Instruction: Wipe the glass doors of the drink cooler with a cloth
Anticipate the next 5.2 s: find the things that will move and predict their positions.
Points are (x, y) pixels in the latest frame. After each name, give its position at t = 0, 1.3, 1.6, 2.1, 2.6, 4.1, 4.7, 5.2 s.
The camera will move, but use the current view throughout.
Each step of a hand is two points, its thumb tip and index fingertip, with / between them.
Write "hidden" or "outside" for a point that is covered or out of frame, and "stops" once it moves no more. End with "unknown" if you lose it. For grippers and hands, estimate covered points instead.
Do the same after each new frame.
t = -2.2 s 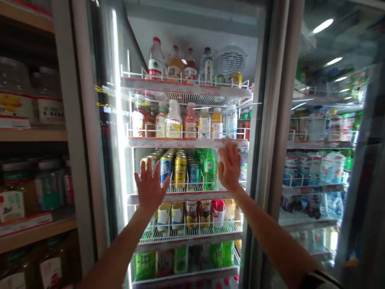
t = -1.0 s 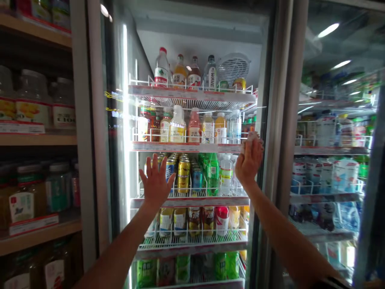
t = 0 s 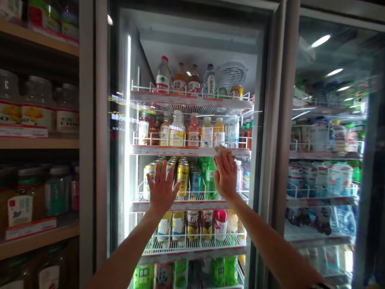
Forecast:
small pale cloth: (221, 153) (201, 177) (192, 187) (200, 157) (157, 183) (205, 120) (204, 120) (195, 122)
left hand: (178, 180)/(173, 166) (182, 189)/(176, 173) (181, 190)/(176, 174) (166, 193)/(162, 177) (136, 200)/(138, 184) (164, 131)/(154, 116) (164, 132)/(154, 116) (164, 135)/(156, 119)
right hand: (210, 176)/(208, 163) (205, 191)/(199, 180) (201, 193)/(192, 183) (193, 187)/(186, 174) (164, 198)/(152, 187) (203, 135)/(203, 120) (207, 135)/(204, 119) (202, 140)/(197, 125)

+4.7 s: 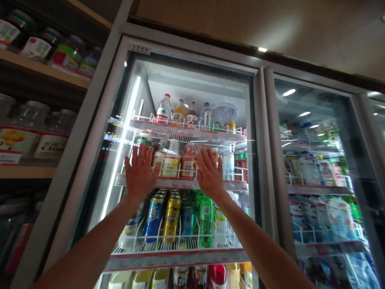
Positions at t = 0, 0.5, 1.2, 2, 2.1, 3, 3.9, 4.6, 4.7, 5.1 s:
small pale cloth: (203, 153) (194, 154) (244, 157) (191, 158) (226, 159) (195, 180) (203, 183) (215, 188) (246, 190) (229, 194)
left hand: (160, 164)/(153, 147) (160, 167)/(154, 150) (162, 177)/(157, 159) unknown
right hand: (205, 168)/(203, 152) (200, 173)/(196, 158) (229, 170)/(233, 155) (195, 181)/(191, 165) (220, 177)/(221, 162) (201, 198)/(198, 182) (199, 204)/(199, 186) (212, 208)/(213, 191) (230, 204)/(236, 188) (219, 211)/(222, 194)

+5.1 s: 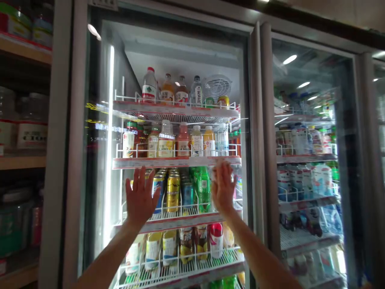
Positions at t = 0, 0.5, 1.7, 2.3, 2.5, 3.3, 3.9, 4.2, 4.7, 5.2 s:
small pale cloth: (221, 167) (223, 167) (204, 173) (183, 184) (234, 168) (183, 181) (210, 168) (181, 174) (160, 197) (152, 212)
left hand: (160, 186)/(155, 172) (161, 193)/(156, 178) (161, 193)/(156, 179) (160, 194)/(156, 179) (158, 198)/(153, 183) (142, 204)/(136, 188) unknown
right hand: (213, 182)/(215, 167) (214, 183)/(217, 168) (200, 192)/(201, 177) (190, 200)/(185, 185) (218, 183)/(224, 168) (189, 197)/(183, 182) (201, 183)/(203, 167) (183, 192)/(179, 177) (173, 200)/(159, 190) (163, 219)/(148, 209)

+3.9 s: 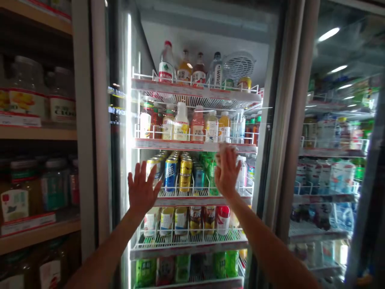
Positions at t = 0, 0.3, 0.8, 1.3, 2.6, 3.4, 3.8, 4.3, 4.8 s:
small pale cloth: (226, 152) (197, 156) (176, 176) (169, 188) (237, 193) (238, 153) (214, 161) (205, 151) (174, 163)
right hand: (215, 166)/(219, 151) (197, 173)/(195, 158) (188, 179)/(175, 169) (178, 195)/(165, 185) (243, 201)/(236, 193) (235, 176)/(230, 164) (214, 187)/(206, 175) (202, 176)/(196, 162) (179, 185)/(169, 172)

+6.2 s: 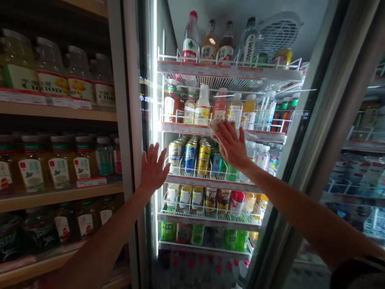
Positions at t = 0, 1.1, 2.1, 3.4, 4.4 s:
small pale cloth: (219, 127) (270, 143) (253, 78) (230, 101) (286, 143)
left hand: (169, 163)/(166, 148) (208, 133)/(207, 115) (202, 100)/(197, 85) (199, 133)/(198, 114) (274, 172)/(271, 157)
right hand: (218, 148)/(212, 134) (269, 153)/(274, 138) (251, 98)/(250, 79) (228, 119)/(227, 100) (294, 156)/(288, 143)

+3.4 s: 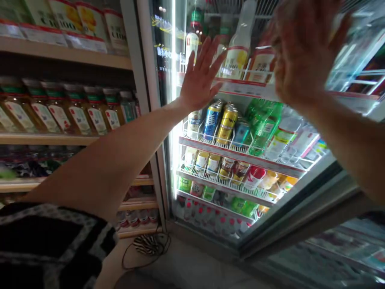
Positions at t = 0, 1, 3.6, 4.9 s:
small pale cloth: (295, 16) (378, 108) hidden hidden
left hand: (224, 85)/(229, 53) (325, 152)/(329, 131) unknown
right hand: (277, 60)/(288, 15) (384, 132)/outside unknown

